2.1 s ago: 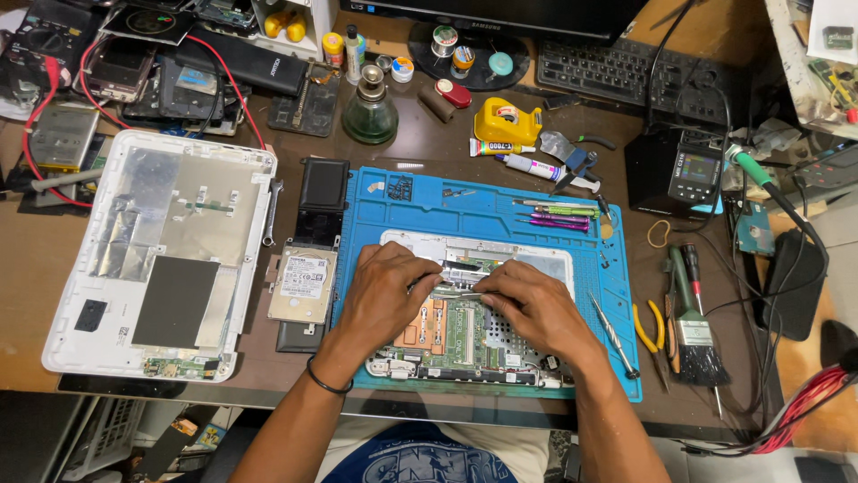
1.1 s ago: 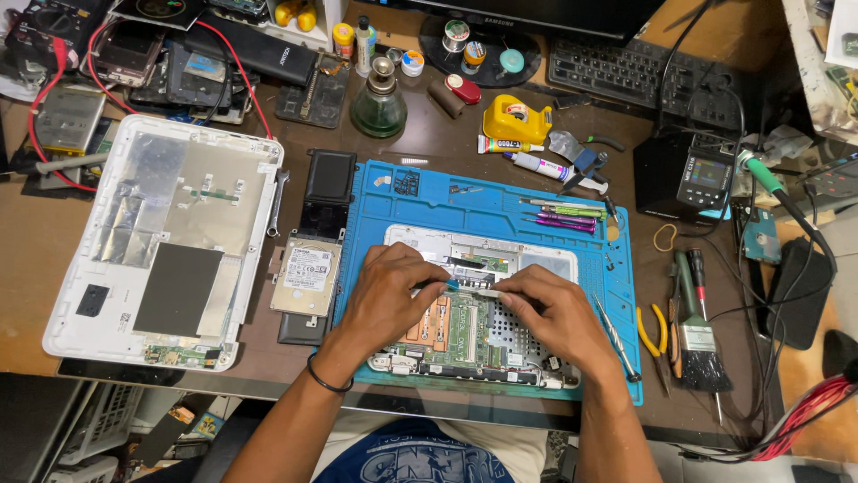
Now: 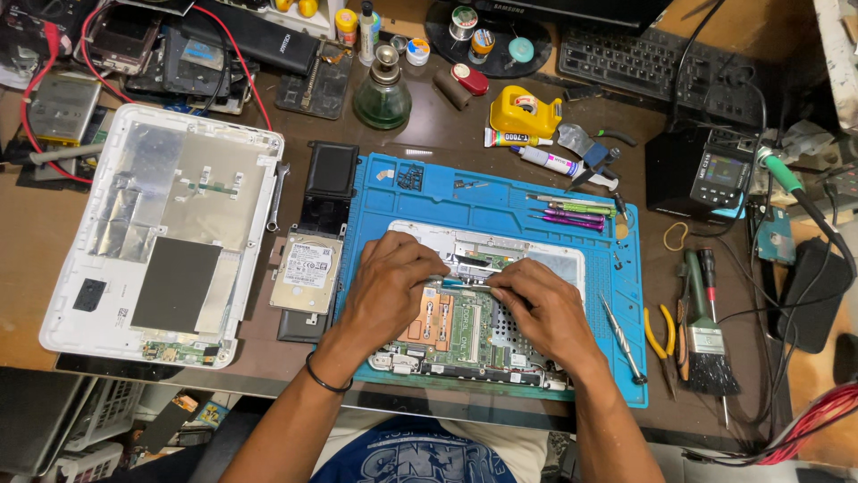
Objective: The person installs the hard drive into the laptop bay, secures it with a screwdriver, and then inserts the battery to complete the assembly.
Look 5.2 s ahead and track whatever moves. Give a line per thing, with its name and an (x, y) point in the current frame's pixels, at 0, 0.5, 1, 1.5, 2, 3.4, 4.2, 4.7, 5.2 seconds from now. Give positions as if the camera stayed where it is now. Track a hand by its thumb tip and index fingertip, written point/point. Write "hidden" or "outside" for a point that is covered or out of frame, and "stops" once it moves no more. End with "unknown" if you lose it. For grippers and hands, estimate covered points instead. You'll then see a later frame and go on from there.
left hand: (421, 276)/(445, 277) (420, 279)/(444, 284) (423, 278)/(446, 285) (427, 283)/(445, 286) (430, 286)/(446, 285) (427, 282)/(445, 287) (433, 287)/(447, 285) (442, 282)/(450, 277) (441, 285)/(455, 281)

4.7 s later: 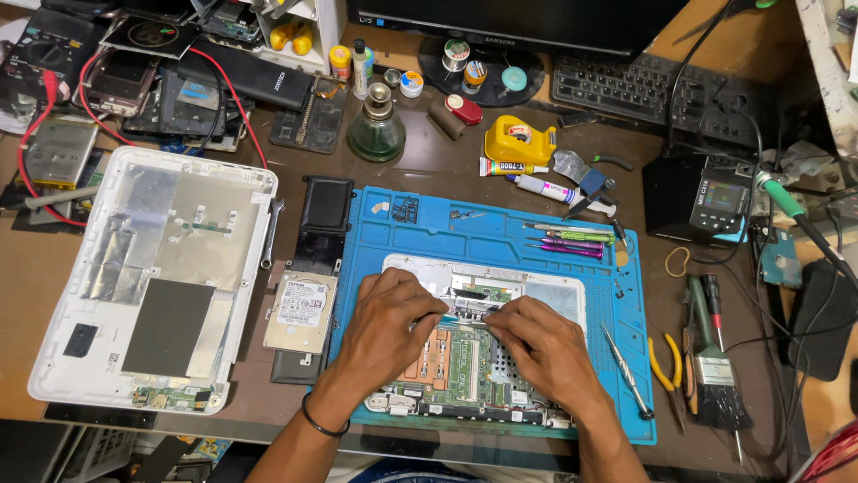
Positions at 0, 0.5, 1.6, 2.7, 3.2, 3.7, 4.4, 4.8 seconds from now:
metal tweezers: (473, 323) (474, 324) (479, 323) (475, 322) (481, 324) (474, 324) (465, 376) (465, 371)
left hand: (438, 318)/(446, 312) (437, 321)/(451, 316) (426, 317)/(453, 309) (431, 316)/(452, 314) (424, 318)/(450, 315) (424, 321)/(448, 316) (421, 322)/(446, 316) (410, 308)/(444, 298)
right hand: (494, 330)/(485, 322) (494, 330)/(486, 320) (496, 329)/(491, 317) (499, 327)/(488, 319) (505, 331)/(496, 319) (501, 333)/(489, 325) (486, 364)/(451, 332) (494, 366)/(450, 328)

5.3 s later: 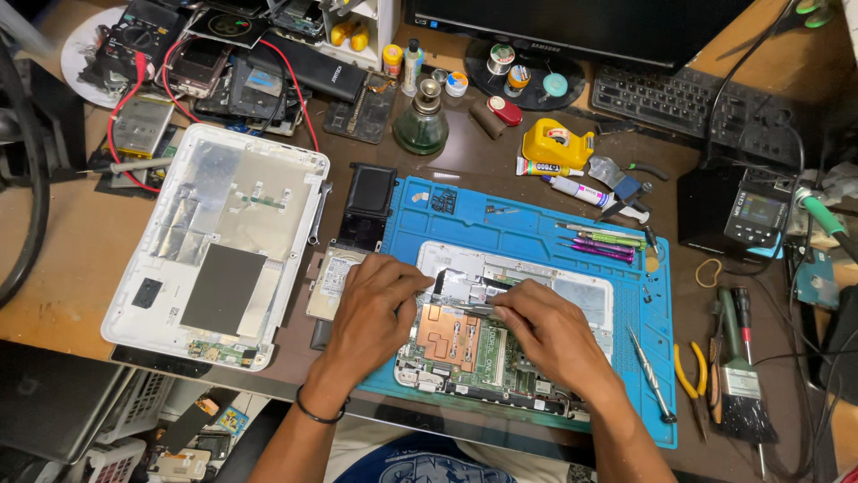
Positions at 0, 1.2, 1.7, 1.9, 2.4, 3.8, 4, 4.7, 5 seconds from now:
left hand: (407, 295)/(431, 290) (412, 300)/(430, 307) (419, 298)/(429, 307) (421, 296)/(429, 308) (408, 288)/(424, 294) (417, 293)/(436, 296) stops
right hand: (498, 310)/(487, 304) (490, 300)/(485, 301) (489, 300)/(485, 303) (487, 302)/(484, 305) (481, 303)/(478, 307) stops

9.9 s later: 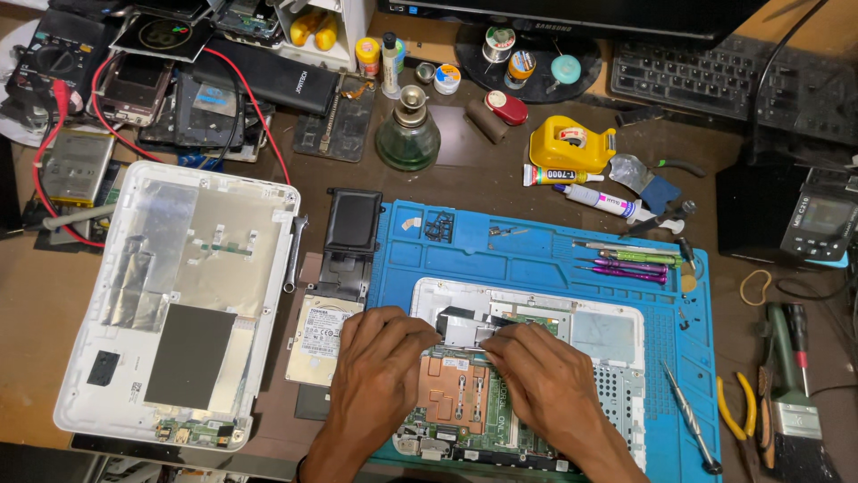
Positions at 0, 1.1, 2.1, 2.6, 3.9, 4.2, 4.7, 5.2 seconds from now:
left hand: (410, 348)/(438, 339) (410, 349)/(435, 340) (407, 352)/(436, 343) (403, 352)/(432, 345) (406, 351)/(429, 347) (405, 350)/(428, 348) (405, 353)/(430, 346) (401, 356)/(423, 353)

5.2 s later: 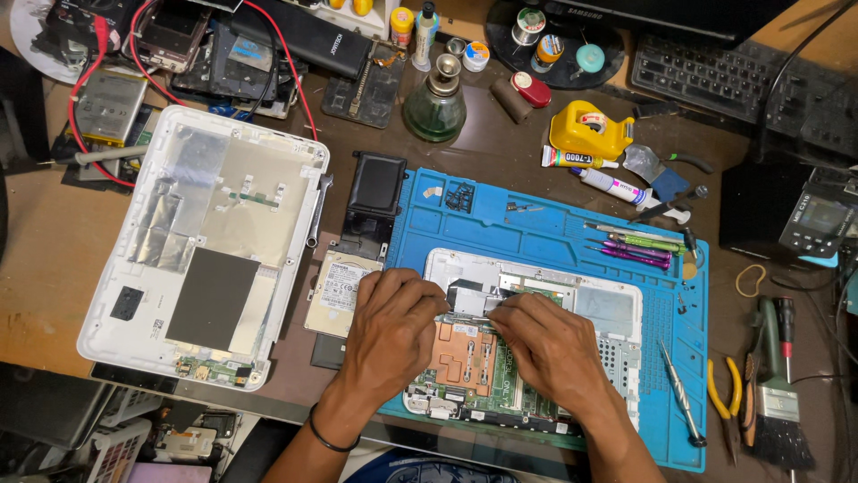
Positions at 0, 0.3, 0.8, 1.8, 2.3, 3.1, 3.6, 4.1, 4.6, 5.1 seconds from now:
metal tweezers: (469, 317) (470, 318) (473, 318) (459, 366) (479, 323) (470, 320) (468, 318) (491, 304) (496, 311) (529, 313)
left hand: (419, 312)/(442, 310) (462, 361)/(449, 309) (455, 367)/(446, 313) (454, 364)/(444, 317) (458, 371)/(445, 316) (460, 373)/(448, 316) (459, 373)/(448, 318) (458, 365)/(446, 328) (447, 351)/(450, 330) (443, 354)/(452, 326)
right hand: (495, 324)/(493, 317) (497, 324)/(494, 319) (498, 324)/(497, 317) (450, 388)/(450, 327) (500, 334)/(507, 323) (507, 321)/(495, 326) (486, 333)/(492, 330) (517, 319)/(520, 315) (529, 330)/(538, 326) (639, 391)/(630, 356)

